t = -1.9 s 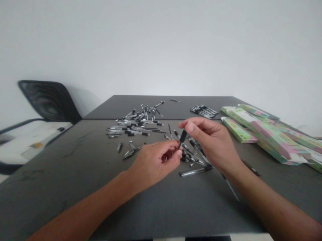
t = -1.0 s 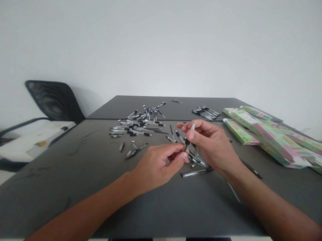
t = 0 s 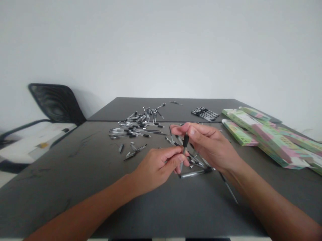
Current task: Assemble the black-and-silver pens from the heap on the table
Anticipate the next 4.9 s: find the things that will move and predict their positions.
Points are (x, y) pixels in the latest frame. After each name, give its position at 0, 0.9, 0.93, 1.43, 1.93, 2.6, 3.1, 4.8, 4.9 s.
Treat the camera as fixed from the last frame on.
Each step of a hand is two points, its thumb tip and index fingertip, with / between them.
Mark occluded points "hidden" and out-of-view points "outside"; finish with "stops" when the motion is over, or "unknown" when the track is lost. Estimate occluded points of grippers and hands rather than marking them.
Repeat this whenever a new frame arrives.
black-and-silver pen: (184, 149) (183, 147) (183, 147) (184, 147) (183, 143) (175, 136) (195, 147) (199, 152) (199, 153)
left hand: (184, 155)/(187, 165) (183, 153)/(185, 163) (182, 153)/(185, 163) (183, 155)/(186, 162) (183, 153)/(187, 156) (175, 143)/(179, 146) (187, 161)/(191, 150) (191, 166)/(196, 154) (190, 167)/(197, 155)
right hand: (189, 130)/(178, 130) (187, 131)/(180, 129) (188, 131)/(180, 129) (187, 130)/(179, 128) (187, 128)/(181, 128) (188, 121)/(183, 119) (152, 146)/(148, 139) (136, 143)/(135, 144) (137, 143)/(137, 145)

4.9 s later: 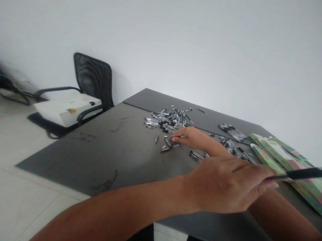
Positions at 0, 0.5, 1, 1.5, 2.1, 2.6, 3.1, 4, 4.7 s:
black-and-silver pen: (287, 176) (284, 174) (265, 174) (245, 177) (240, 175) (239, 175) (247, 170) (240, 158) (238, 135)
clear pen cap with black clip: (175, 145) (175, 144) (241, 139) (262, 147) (274, 150) (268, 151) (261, 155) (249, 142) hidden
left hand: (279, 187)/(271, 176) (278, 185)/(268, 172) (261, 184)/(261, 179) (244, 186)/(244, 186) (241, 185)/(240, 187) (241, 183)/(239, 183) (238, 178)/(236, 178) (238, 164)/(229, 174) (243, 174)/(238, 167)
right hand: (173, 139)/(170, 142) (177, 146)/(175, 145) (241, 143)/(230, 131) (271, 150)/(257, 137) (282, 152)/(268, 138) (275, 155)/(262, 140) (273, 157)/(257, 144) (244, 164)/(233, 158) (231, 132)/(233, 135)

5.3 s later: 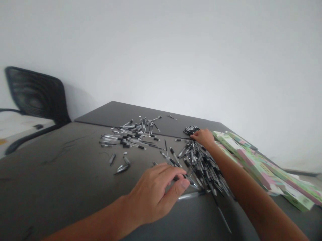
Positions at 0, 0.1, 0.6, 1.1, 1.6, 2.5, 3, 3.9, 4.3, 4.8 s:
left hand: (185, 183)/(188, 177) (185, 183)/(189, 177) (185, 183)/(189, 178) (186, 184)/(188, 179) (183, 184)/(186, 179) (182, 180)/(183, 181) (147, 132)/(140, 144) (113, 147)/(115, 145) (116, 148)/(117, 148) (120, 143)/(119, 145)
right hand: (192, 135)/(195, 135) (192, 135)/(194, 136) (193, 136)/(195, 136) (195, 137)/(197, 134) (194, 136)/(198, 135) (195, 132)/(197, 131) (183, 145)/(181, 142) (203, 139)/(203, 135) (199, 142)/(198, 138) (164, 152)/(163, 152)

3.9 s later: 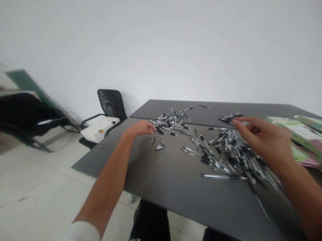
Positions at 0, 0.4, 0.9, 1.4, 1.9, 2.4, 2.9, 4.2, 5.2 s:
clear pen barrel with black grip: hidden hidden (158, 129) (160, 125) (161, 125) (162, 125) (170, 120) (199, 141) (201, 145)
thin ink refill: hidden hidden (183, 133) (183, 133) (183, 134) (183, 133) (194, 117) (273, 131) (258, 132)
left hand: (152, 133)/(154, 132) (155, 135)/(156, 134) (157, 131)/(157, 132) (159, 122)/(159, 123) (161, 122)/(161, 123) (162, 122)/(163, 123) (170, 119)/(173, 119) (196, 142)/(199, 142) (198, 146)/(202, 145)
right hand: (235, 124)/(236, 121) (230, 128)/(231, 124) (192, 138)/(192, 139) (187, 136)/(186, 134) (188, 136)/(186, 135) (188, 136)/(186, 136) (195, 120)/(195, 122) (295, 119)/(261, 129) (262, 126)/(240, 136)

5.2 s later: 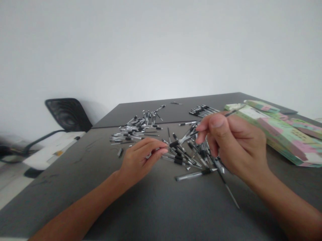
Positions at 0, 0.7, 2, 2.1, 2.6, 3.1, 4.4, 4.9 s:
clear pen barrel with black grip: (166, 147) (153, 131) (119, 116) (116, 116) (108, 119) (106, 117) (104, 117) (139, 136)
thin ink refill: (214, 122) (159, 123) (117, 108) (115, 108) (110, 110) (108, 109) (106, 109) (142, 131)
left hand: (164, 150)/(167, 148) (152, 135)/(153, 133) (121, 119)/(120, 119) (119, 119)/(119, 119) (107, 118)/(112, 120) (104, 116)/(114, 117) (103, 116)/(111, 120) (139, 136)/(140, 145)
right hand: (211, 116)/(195, 131) (199, 117)/(198, 116) (200, 127)/(201, 124) (199, 127)/(201, 125) (153, 152)/(154, 147) (134, 146)/(134, 145) (133, 139)/(134, 139) (155, 122)/(158, 121)

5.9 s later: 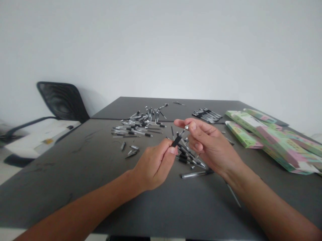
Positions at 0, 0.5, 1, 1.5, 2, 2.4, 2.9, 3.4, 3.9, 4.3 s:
silver cone pen tip: (186, 127) (182, 131) (179, 125) (181, 128) (178, 126) (181, 128) (181, 128) (181, 128) (183, 131) (182, 129)
right hand: (189, 123)/(182, 125) (182, 127)/(176, 127) (183, 127)/(170, 126) (177, 133)/(174, 132) (178, 132)/(170, 131) (182, 128)/(170, 129) (182, 129)/(171, 129) (183, 128)/(167, 129) (191, 124)/(172, 129) (180, 131)/(174, 129)

